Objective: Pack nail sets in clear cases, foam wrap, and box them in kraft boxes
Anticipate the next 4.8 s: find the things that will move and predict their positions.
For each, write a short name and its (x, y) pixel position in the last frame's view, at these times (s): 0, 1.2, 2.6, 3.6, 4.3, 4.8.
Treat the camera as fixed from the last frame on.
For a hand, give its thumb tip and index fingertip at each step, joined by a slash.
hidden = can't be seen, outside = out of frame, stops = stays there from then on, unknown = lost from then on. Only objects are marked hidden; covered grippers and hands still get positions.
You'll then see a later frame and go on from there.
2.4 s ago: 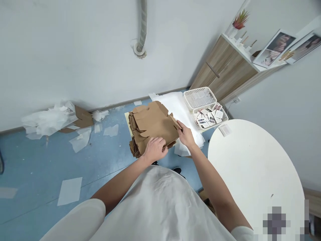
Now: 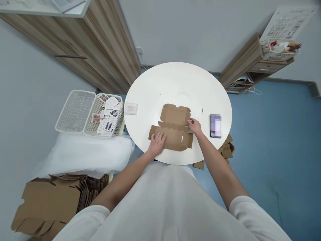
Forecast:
left hand: (163, 148)/(167, 135) (158, 143)/(149, 129) (159, 139)/(157, 135) (165, 148)/(163, 128) (168, 150)/(164, 130) (167, 148)/(162, 135)
right hand: (189, 121)/(188, 120) (179, 146)/(179, 128) (174, 151)/(174, 131) (183, 140)/(193, 130) (184, 140)/(185, 138) (183, 143)/(186, 140)

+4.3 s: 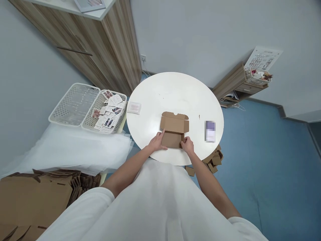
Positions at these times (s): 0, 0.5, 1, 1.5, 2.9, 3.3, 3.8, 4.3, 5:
kraft cardboard mailer box: (173, 131) (174, 133) (185, 128) stops
foam-wrapped nail case: (134, 108) (134, 108) (134, 108) (134, 108) (142, 117) (171, 127) (188, 136) (189, 137) (190, 138)
left hand: (167, 150)/(165, 130) (167, 148)/(163, 136) (178, 142)/(172, 131) (176, 144)/(170, 133) (140, 120)/(139, 120) (165, 131)/(164, 129) (179, 139)/(180, 135) (182, 141)/(181, 138) (171, 116)/(172, 120)
right hand: (183, 142)/(183, 140) (182, 144)/(185, 142) (192, 143)/(193, 138) (196, 144)/(197, 140) (148, 121)/(151, 120) (175, 132)/(177, 130) (188, 139)/(187, 139) (187, 139)/(185, 139) (203, 120)/(195, 123)

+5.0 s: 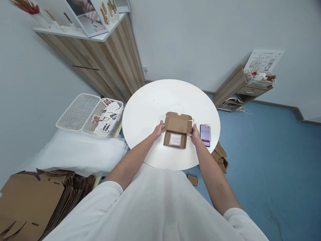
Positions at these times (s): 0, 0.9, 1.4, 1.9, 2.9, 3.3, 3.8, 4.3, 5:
kraft cardboard mailer box: (177, 131) (172, 138) (172, 141) (171, 141) (173, 139) (173, 139) (173, 139) (174, 139) (171, 143)
left hand: (161, 120)/(165, 124) (156, 127)/(164, 129) (163, 140)/(160, 135) (162, 149)/(163, 141) (165, 137)/(164, 130) (163, 131)/(162, 138) (164, 131)/(161, 139) (164, 135)/(164, 131) (162, 147)/(161, 140)
right hand: (195, 124)/(188, 127) (192, 133)/(183, 134) (181, 144)/(184, 140) (178, 151)/(181, 144) (186, 136)/(183, 140) (187, 135)/(183, 139) (186, 136)/(183, 140) (185, 139)/(184, 135) (181, 145)/(182, 143)

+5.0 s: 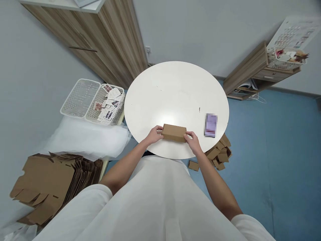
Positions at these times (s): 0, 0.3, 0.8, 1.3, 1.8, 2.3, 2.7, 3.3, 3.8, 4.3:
kraft cardboard mailer box: (174, 133) (172, 138) (171, 142) (186, 154) (246, 168) hidden hidden hidden hidden hidden
left hand: (165, 137)/(164, 130) (163, 140)/(161, 133) (163, 140)/(162, 135) (181, 148)/(179, 142) (241, 170)/(234, 158) (210, 154)/(208, 148) (164, 143)/(163, 138) (128, 144)/(128, 139) (112, 138)/(111, 135) (105, 120)/(103, 116)
right hand: (185, 136)/(186, 133) (181, 142)/(186, 137) (177, 147)/(183, 142) (195, 156)/(199, 154) (249, 180)/(253, 180) (226, 162)/(225, 157) (178, 143)/(178, 140) (132, 139)/(135, 137) (119, 129)/(120, 129) (107, 117)/(109, 115)

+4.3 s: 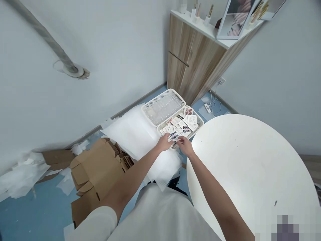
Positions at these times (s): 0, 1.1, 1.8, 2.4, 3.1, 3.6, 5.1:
white card of dark press-on nails: (174, 136) (177, 136) (224, 198) (237, 220) (238, 217) (235, 218) (198, 157)
left hand: (173, 141)/(170, 134) (174, 136)/(172, 129) (222, 198)/(221, 190) (241, 220)/(238, 212) (237, 210)/(236, 206) (233, 209)/(233, 205) (191, 159)/(193, 156)
right hand: (178, 142)/(177, 138) (181, 138)/(182, 134) (236, 218)/(238, 201) (255, 234)/(246, 226) (249, 238)/(245, 235) (253, 229)/(242, 218) (195, 167)/(199, 159)

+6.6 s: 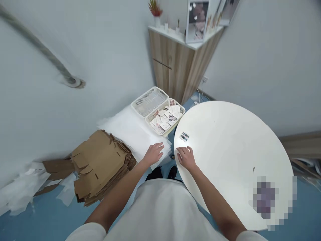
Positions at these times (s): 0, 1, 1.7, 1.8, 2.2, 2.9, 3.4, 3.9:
clear plastic case: hidden (139, 110) (137, 108) (137, 105) (145, 112) (188, 163) (232, 190) (231, 187)
left hand: (162, 152)/(165, 147) (133, 113)/(135, 108) (134, 109)/(135, 104) (135, 108)/(134, 103) (140, 111)/(141, 108) (186, 158)/(185, 155) (232, 195)/(229, 188) (229, 183)/(227, 183)
right hand: (179, 154)/(176, 149) (141, 112)/(142, 110) (139, 109)/(139, 108) (139, 107)/(139, 105) (148, 107)/(149, 106) (191, 171)/(193, 166) (231, 196)/(235, 195) (242, 198)/(240, 193)

